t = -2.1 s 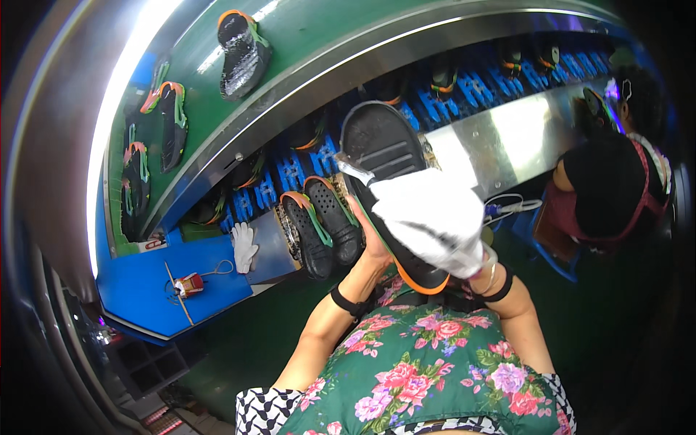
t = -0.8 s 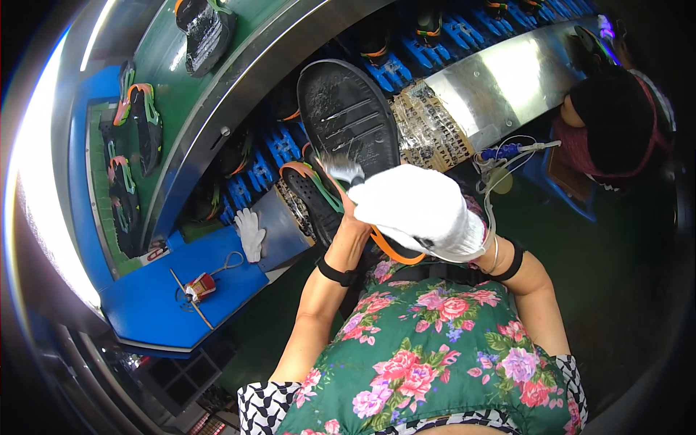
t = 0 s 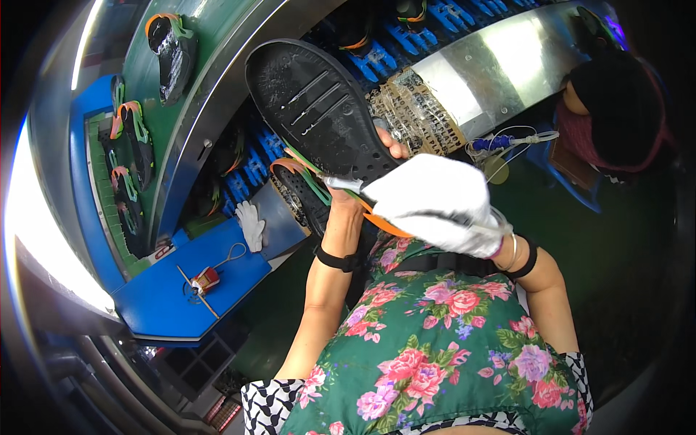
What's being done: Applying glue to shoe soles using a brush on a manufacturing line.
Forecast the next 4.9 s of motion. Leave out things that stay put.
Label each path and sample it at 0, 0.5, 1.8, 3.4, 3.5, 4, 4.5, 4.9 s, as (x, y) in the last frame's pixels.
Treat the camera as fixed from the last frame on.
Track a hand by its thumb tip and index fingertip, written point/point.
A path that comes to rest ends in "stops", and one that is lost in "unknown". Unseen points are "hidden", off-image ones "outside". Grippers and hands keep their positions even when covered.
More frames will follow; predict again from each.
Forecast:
black shoe sole with orange and green trim: (324, 128) (329, 119) (315, 126) (293, 129) (291, 128) (286, 125) (298, 122) (304, 122)
glue brush with feed tube: (368, 191) (406, 173) (405, 199) (414, 214) (410, 211) (404, 212) (391, 224) (397, 224)
left hand: (286, 165)/(382, 137) (286, 156)/(373, 111) (290, 149)/(357, 120) (291, 152)/(349, 128) (284, 151)/(351, 127) (261, 156)/(344, 120) (261, 164)/(350, 118) (270, 161)/(356, 121)
right hand: (397, 219)/(386, 205) (429, 203)/(423, 192) (420, 215)/(416, 205) (428, 228)/(427, 222) (428, 229)/(426, 223) (424, 240)/(416, 232) (412, 257)/(398, 253) (418, 254)/(407, 249)

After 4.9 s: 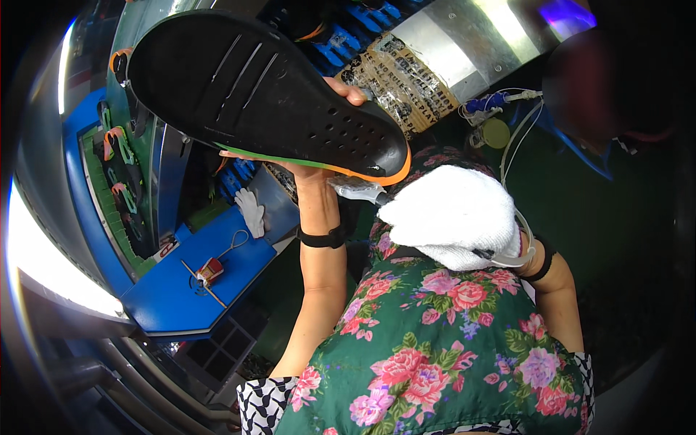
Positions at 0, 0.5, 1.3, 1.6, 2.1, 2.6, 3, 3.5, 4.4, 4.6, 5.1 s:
black shoe sole with orange and green trim: (270, 100) (273, 101) (265, 115) (266, 107) (267, 103) (273, 97) (272, 95) (273, 94) (291, 90) (304, 84) (351, 87)
glue brush with feed tube: (385, 200) (386, 203) (405, 187) (400, 188) (405, 190) (398, 191) (401, 188) (406, 185) (414, 181) (401, 192) (397, 197)
left hand: (240, 148)/(328, 90) (235, 146)/(327, 89) (286, 125)/(321, 97) (291, 123)/(335, 96) (276, 120)/(335, 92) (268, 126)/(334, 87) (266, 133)/(335, 88) (268, 131)/(336, 86) (260, 122)/(339, 82) (269, 111)/(346, 81) (255, 94)/(370, 47)
right hand: (413, 232)/(396, 228) (417, 234)/(400, 232) (427, 222)/(412, 216) (424, 220)/(408, 215) (430, 223)/(414, 220) (427, 225)/(408, 219) (426, 221)/(410, 215) (430, 220)/(415, 215) (432, 205)/(427, 196) (426, 214)/(415, 209) (430, 221)/(418, 219)

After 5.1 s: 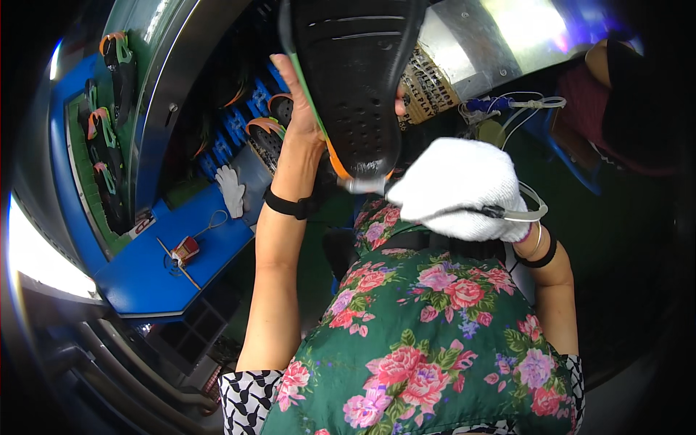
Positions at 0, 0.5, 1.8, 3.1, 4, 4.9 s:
black shoe sole with orange and green trim: (353, 71) (396, 75) (380, 95) (367, 78) (315, 62) (307, 76)
glue brush with feed tube: (391, 190) (387, 175) (428, 122) (341, 90) (357, 112) (375, 135)
left hand: (250, 67)/(380, 32) (315, 37)/(410, 53) (320, 106)/(365, 88) (341, 104)/(395, 87) (285, 90)/(370, 46) (273, 90)/(352, 42)
right hand: (422, 218)/(411, 215) (413, 212)/(398, 209) (437, 148)/(429, 136) (402, 139)/(366, 94) (386, 157)/(362, 145) (404, 167)/(393, 159)

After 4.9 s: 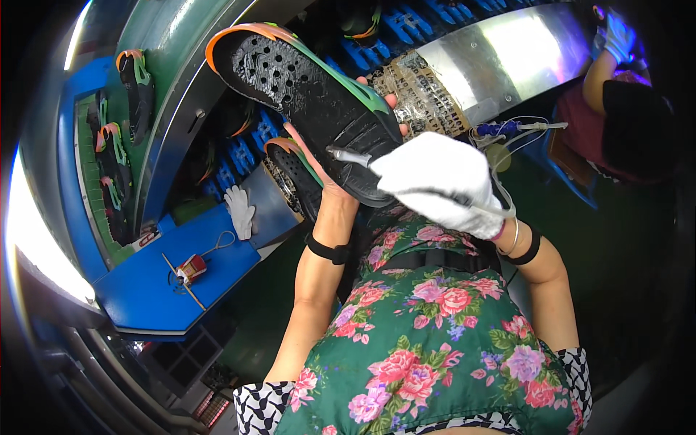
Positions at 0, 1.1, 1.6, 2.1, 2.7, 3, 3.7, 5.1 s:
black shoe sole with orange and green trim: (315, 109) (373, 105) (398, 108) (397, 107) (389, 124) (358, 103) (262, 121) (174, 3)
glue brush with feed tube: (375, 164) (381, 182) (382, 189) (375, 214) (441, 51) (376, 213) (468, 171) (497, 112)
left hand: (285, 121)/(356, 78) (314, 105)/(387, 91) (334, 98)/(375, 95) (326, 101)/(373, 100) (347, 121)/(409, 120) (317, 107)/(383, 100) (261, 164)/(303, 146) outside
right hand: (401, 193)/(391, 185) (408, 212)/(390, 208) (413, 230)/(387, 223) (407, 234)/(385, 230) (452, 73)/(433, 57) (396, 241)/(382, 237) (490, 175)/(495, 166) (512, 121)/(520, 113)

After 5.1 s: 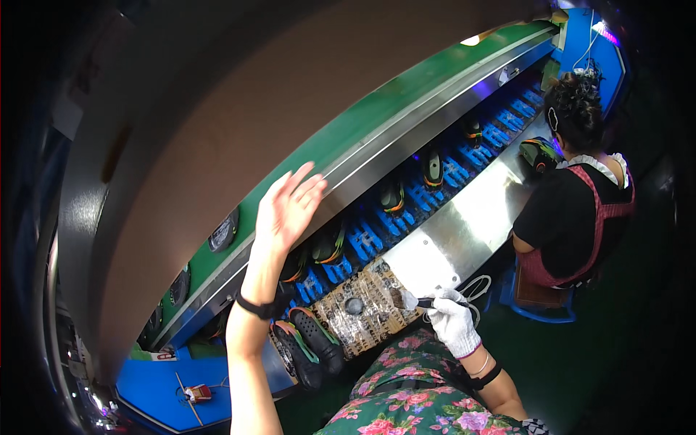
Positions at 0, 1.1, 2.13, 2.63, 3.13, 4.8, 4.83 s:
glue brush with feed tube: (424, 302) (433, 285) (343, 311) (324, 284) (310, 312) (325, 347) (324, 349)
black shoe sole with orange and green trim: hidden (295, 209) (341, 324) (341, 319) (332, 303) (310, 310) (308, 310)
left hand: (284, 173)/(309, 166) (274, 242)/(265, 222) (297, 322)/(337, 301) (302, 329)/(346, 304) (307, 330)/(350, 306) (279, 331)/(346, 320) (278, 331)/(344, 320)
right hand: (437, 305)/(441, 298) (448, 284)/(450, 276) (357, 321)/(351, 308) (346, 329)/(333, 314) (345, 343)/(332, 319) (339, 367)/(328, 360) (340, 367)/(330, 358)

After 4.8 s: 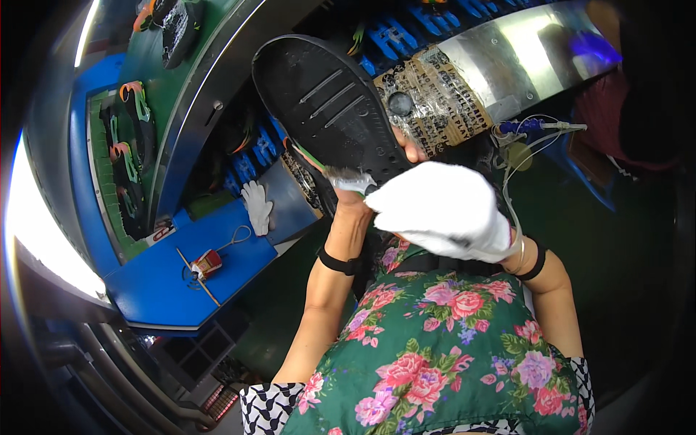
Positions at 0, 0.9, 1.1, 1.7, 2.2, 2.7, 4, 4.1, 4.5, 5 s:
glue brush with feed tube: (373, 191) (407, 191) (405, 201) (423, 190) (420, 192) (425, 188) (420, 193) (421, 192) (429, 194) (430, 200)
black shoe sole with orange and green trim: (335, 122) (323, 124) (322, 120) (320, 111) (318, 101) (312, 97) (323, 87) (323, 86) (317, 96) (312, 106)
left hand: (288, 164)/(398, 136) (274, 160)/(370, 114) (269, 161)/(370, 108) (262, 156)/(369, 98) (259, 151)/(372, 95) (261, 147)/(364, 88) (259, 145)/(378, 83) (262, 142)/(379, 82) (265, 136)/(371, 86) (316, 121)/(370, 94)
right hand: (399, 222)/(386, 210) (428, 221)/(420, 209) (427, 228)/(418, 216) (442, 213)/(436, 203) (442, 214)/(436, 206) (445, 211)/(441, 202) (438, 229)/(429, 222) (443, 230)/(434, 223) (451, 229)/(443, 217) (450, 226)/(443, 218)

